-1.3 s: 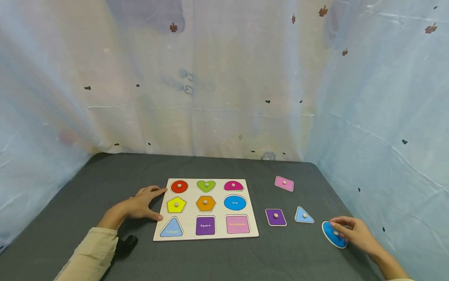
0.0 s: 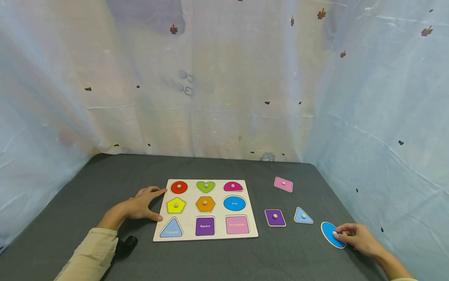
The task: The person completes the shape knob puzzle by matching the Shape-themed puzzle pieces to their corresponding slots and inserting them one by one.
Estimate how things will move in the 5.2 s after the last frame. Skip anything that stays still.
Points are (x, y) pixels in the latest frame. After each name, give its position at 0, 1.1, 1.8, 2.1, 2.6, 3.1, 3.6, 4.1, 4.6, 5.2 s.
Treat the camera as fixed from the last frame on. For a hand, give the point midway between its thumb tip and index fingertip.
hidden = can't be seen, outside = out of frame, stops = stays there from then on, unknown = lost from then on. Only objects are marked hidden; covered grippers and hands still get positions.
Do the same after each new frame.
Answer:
blue oval puzzle piece: (333, 235) (328, 229) (316, 222) (309, 220) (299, 215) (286, 212) (278, 209) (270, 206) (263, 205) (255, 204)
right hand: (334, 236) (326, 228) (314, 221) (308, 219) (296, 214) (285, 211) (277, 208) (269, 206) (261, 205) (253, 204)

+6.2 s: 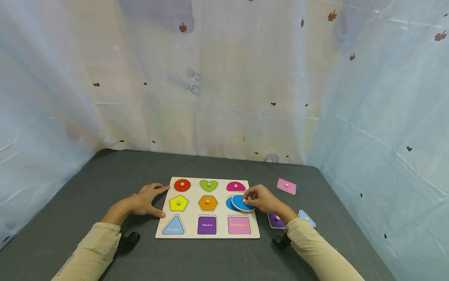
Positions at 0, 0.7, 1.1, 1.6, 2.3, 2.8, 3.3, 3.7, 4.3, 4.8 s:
right hand: (241, 202) (235, 202) (235, 202) (235, 202) (235, 203) (234, 201) (239, 199) (248, 200) (267, 201) (284, 205)

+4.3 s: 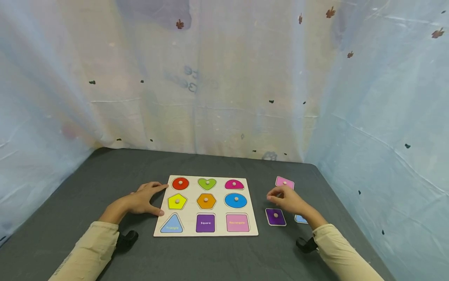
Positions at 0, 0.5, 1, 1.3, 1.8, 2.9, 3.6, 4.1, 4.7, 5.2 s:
light blue triangle puzzle piece: (301, 219) (301, 219) (301, 219) (303, 217) (304, 217) (293, 209) (278, 206) (268, 208) (255, 211) (243, 211)
right hand: (265, 199) (282, 203) (296, 210) (299, 214) (301, 217) (292, 210) (278, 208) (267, 211) (253, 213) (241, 214)

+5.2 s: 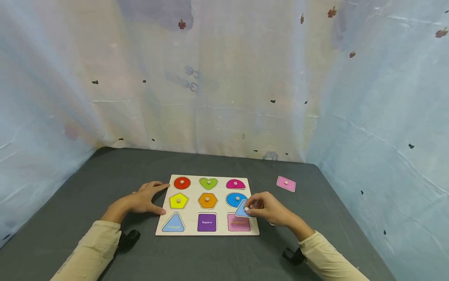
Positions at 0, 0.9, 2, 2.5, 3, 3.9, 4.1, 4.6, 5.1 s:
light blue triangle puzzle piece: (244, 210) (220, 214) (202, 217) (194, 217) (184, 219) (174, 224) stops
right hand: (243, 213) (218, 217) (199, 219) (191, 220) (181, 222) (171, 227) stops

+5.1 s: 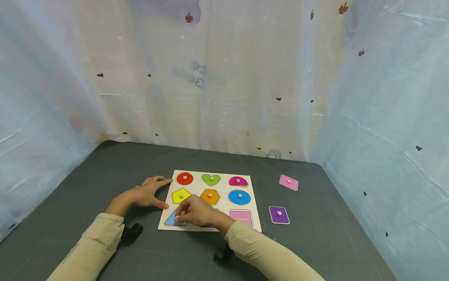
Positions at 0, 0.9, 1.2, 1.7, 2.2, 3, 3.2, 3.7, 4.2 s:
right hand: (172, 222) (186, 215) (193, 217) (205, 216) (225, 206) (258, 203) (265, 203) (276, 209) (277, 215)

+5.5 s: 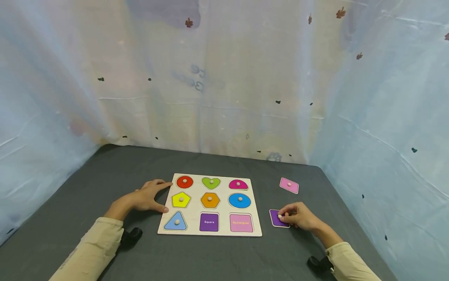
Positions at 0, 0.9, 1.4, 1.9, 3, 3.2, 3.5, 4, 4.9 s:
purple square puzzle piece: (279, 218) (268, 211) (259, 211) (246, 211) (222, 217) (219, 218) (215, 219) (212, 220) (210, 221)
right hand: (277, 218) (266, 212) (256, 211) (243, 212) (218, 217) (215, 218) (212, 220) (209, 221) (205, 222)

